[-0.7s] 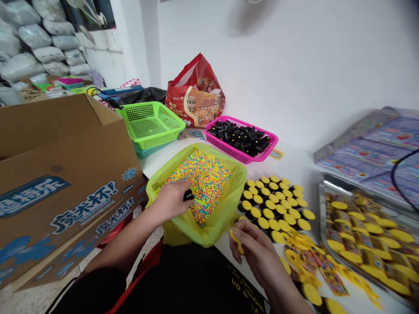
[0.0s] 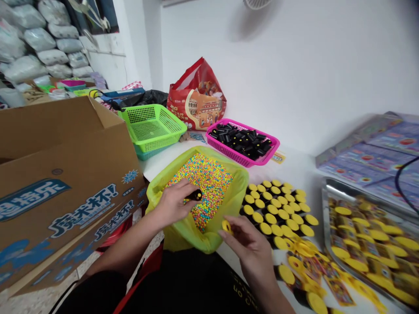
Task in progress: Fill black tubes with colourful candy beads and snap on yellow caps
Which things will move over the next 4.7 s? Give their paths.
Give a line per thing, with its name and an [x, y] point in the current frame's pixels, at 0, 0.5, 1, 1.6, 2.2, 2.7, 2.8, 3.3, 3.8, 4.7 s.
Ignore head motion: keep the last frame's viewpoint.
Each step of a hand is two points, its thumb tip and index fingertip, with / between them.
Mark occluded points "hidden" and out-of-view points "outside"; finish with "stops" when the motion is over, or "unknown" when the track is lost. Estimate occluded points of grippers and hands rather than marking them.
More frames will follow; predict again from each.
small black tube: [196, 195] [191, 197] [204, 207] [202, 202] [189, 198] [190, 198] [194, 200] [203, 199] [206, 200] [198, 197]
yellow cap: [227, 227] [222, 225] [225, 207] [208, 197] [194, 194] [199, 194] [201, 196] [205, 196] [208, 197] [204, 194]
left hand: [198, 199]/[200, 195] [195, 204]/[193, 202] [214, 218]/[207, 201] [218, 212]/[204, 204] [207, 208]/[190, 200] [210, 208]/[195, 197] [208, 206]/[198, 197] [205, 188]/[200, 199] [209, 192]/[204, 198] [214, 203]/[202, 195]
right hand: [220, 230]/[223, 217] [217, 227]/[219, 220] [220, 212]/[226, 202] [209, 203]/[207, 202] [193, 201]/[193, 195] unknown

